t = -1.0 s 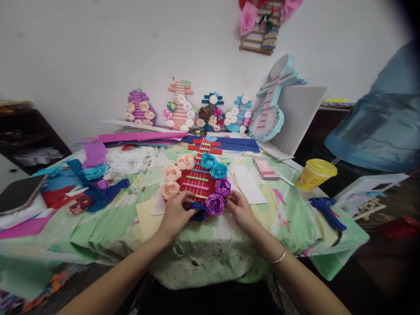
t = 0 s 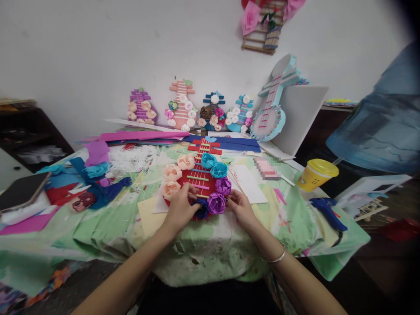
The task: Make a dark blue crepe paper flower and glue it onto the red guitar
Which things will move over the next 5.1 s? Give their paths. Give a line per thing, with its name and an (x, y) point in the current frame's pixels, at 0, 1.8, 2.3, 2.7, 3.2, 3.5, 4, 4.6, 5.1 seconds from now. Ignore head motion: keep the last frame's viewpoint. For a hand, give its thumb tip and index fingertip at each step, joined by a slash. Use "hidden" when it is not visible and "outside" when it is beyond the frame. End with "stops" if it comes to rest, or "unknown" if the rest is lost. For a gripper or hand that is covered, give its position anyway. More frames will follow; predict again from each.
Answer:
dark blue crepe paper flower: (201, 207) (207, 201) (206, 202) (206, 202) (205, 203) (207, 204) (206, 202) (204, 199) (203, 198)
blue hot glue gun: (327, 210) (327, 210) (327, 210) (327, 210) (326, 204) (337, 205) (304, 243) (229, 224) (226, 220)
left hand: (197, 203)/(197, 196) (203, 200)/(206, 204) (201, 201)/(206, 204) (201, 201)/(205, 204) (200, 204)/(204, 205) (203, 203)/(207, 205) (203, 200)/(204, 203) stops

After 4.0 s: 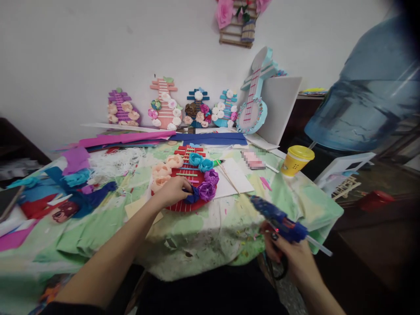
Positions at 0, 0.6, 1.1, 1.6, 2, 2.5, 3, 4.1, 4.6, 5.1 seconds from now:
blue hot glue gun: (280, 220) (216, 213) (213, 210) (212, 211) (212, 211) (213, 212) (212, 211) (208, 213) (210, 212) (212, 212)
right hand: (269, 229)/(262, 229) (211, 222)/(210, 237) (208, 218)/(212, 238) (207, 218)/(211, 234) (208, 220)/(212, 235) (208, 220)/(213, 237) (207, 219)/(212, 231) (204, 223)/(208, 232) stops

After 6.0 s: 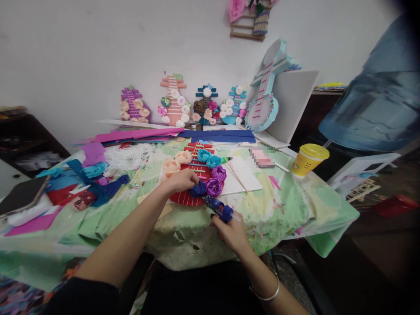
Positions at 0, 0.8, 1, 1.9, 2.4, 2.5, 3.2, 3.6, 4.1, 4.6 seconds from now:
right hand: (215, 217)/(214, 224) (215, 216)/(217, 221) (215, 213)/(216, 222) (255, 211)/(217, 219) (263, 212)/(217, 220) (260, 212)/(218, 219) (245, 206)/(217, 219) (243, 205)/(217, 219) stops

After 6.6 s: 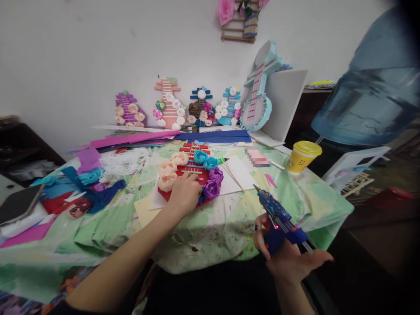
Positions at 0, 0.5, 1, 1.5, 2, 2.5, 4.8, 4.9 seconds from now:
red craft guitar with paper flowers: (191, 171) (191, 171) (191, 171) (189, 170) (187, 175) (185, 174) (196, 178) (195, 176)
dark blue crepe paper flower: (201, 197) (201, 195) (203, 194) (200, 189) (196, 189) (194, 189) (216, 222) (216, 222)
blue hot glue gun: (278, 218) (294, 226) (310, 235) (310, 239) (299, 233) (252, 200) (239, 212) (240, 212)
left hand: (199, 191)/(200, 196) (197, 189)/(199, 194) (196, 190)/(200, 195) (196, 187)/(200, 192) (173, 204)/(176, 210) (178, 197)/(183, 193) (184, 238)/(189, 232) (183, 235)/(187, 230)

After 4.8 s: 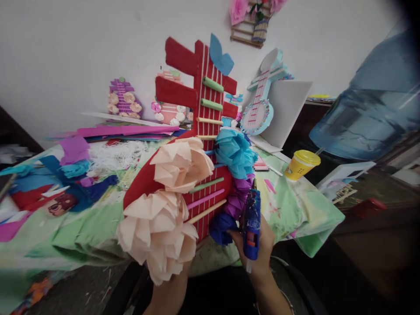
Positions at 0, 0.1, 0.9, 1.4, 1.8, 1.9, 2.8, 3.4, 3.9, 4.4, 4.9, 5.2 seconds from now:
red craft guitar with paper flowers: (200, 179) (199, 177) (210, 185) (215, 181) (215, 178) (215, 178) (209, 176) (204, 175) (200, 174) (193, 179) (191, 175) (191, 175)
dark blue crepe paper flower: (222, 228) (222, 228) (205, 231) (205, 233) (205, 233) (205, 233) (207, 233) (206, 229) (206, 224) (208, 214) (211, 193) (212, 188)
blue hot glue gun: (252, 220) (253, 220) (245, 220) (232, 212) (229, 210) (229, 210) (234, 209) (233, 206) (235, 203) (247, 195) (282, 194) (275, 190)
left hand: (188, 245)/(192, 238) (187, 242)/(190, 236) (179, 237)/(180, 240) (175, 234)/(178, 232) (174, 235)/(178, 229) (174, 234)/(178, 229) (183, 233)/(184, 231) (181, 227)/(182, 224) (180, 224)/(179, 217) (187, 215)/(185, 210) (196, 204)/(193, 196) (194, 200)/(195, 193)
right hand: (232, 223)/(239, 213) (231, 224)/(240, 215) (238, 235)/(244, 230) (225, 226)/(226, 217) (222, 224)/(226, 216) (222, 224)/(226, 217) (228, 222)/(234, 218) (228, 218)/(236, 214) (228, 214)/(233, 207) (238, 210)/(246, 201) (277, 201)/(284, 201) (278, 194)/(279, 190)

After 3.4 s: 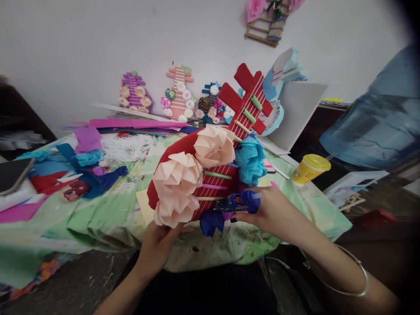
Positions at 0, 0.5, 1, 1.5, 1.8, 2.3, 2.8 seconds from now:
red craft guitar with paper flowers: (211, 170) (207, 169) (200, 173) (198, 169) (198, 170) (204, 160) (201, 138)
dark blue crepe paper flower: (211, 222) (210, 218) (213, 208) (216, 188) (218, 184) (226, 165) (224, 153)
blue hot glue gun: (240, 202) (241, 199) (254, 193) (288, 196) (281, 192) (285, 197) (285, 197)
left hand: (187, 218)/(187, 216) (186, 215)/(184, 209) (192, 207)/(191, 202) (202, 198)/(199, 190) (199, 194)/(200, 187) (207, 177)/(213, 176) (211, 165)/(211, 163)
right hand: (234, 213)/(241, 210) (234, 209)/(239, 203) (244, 206)/(253, 198) (282, 203)/(289, 204) (284, 195)/(285, 192) (236, 166)/(232, 161) (229, 155)/(228, 156)

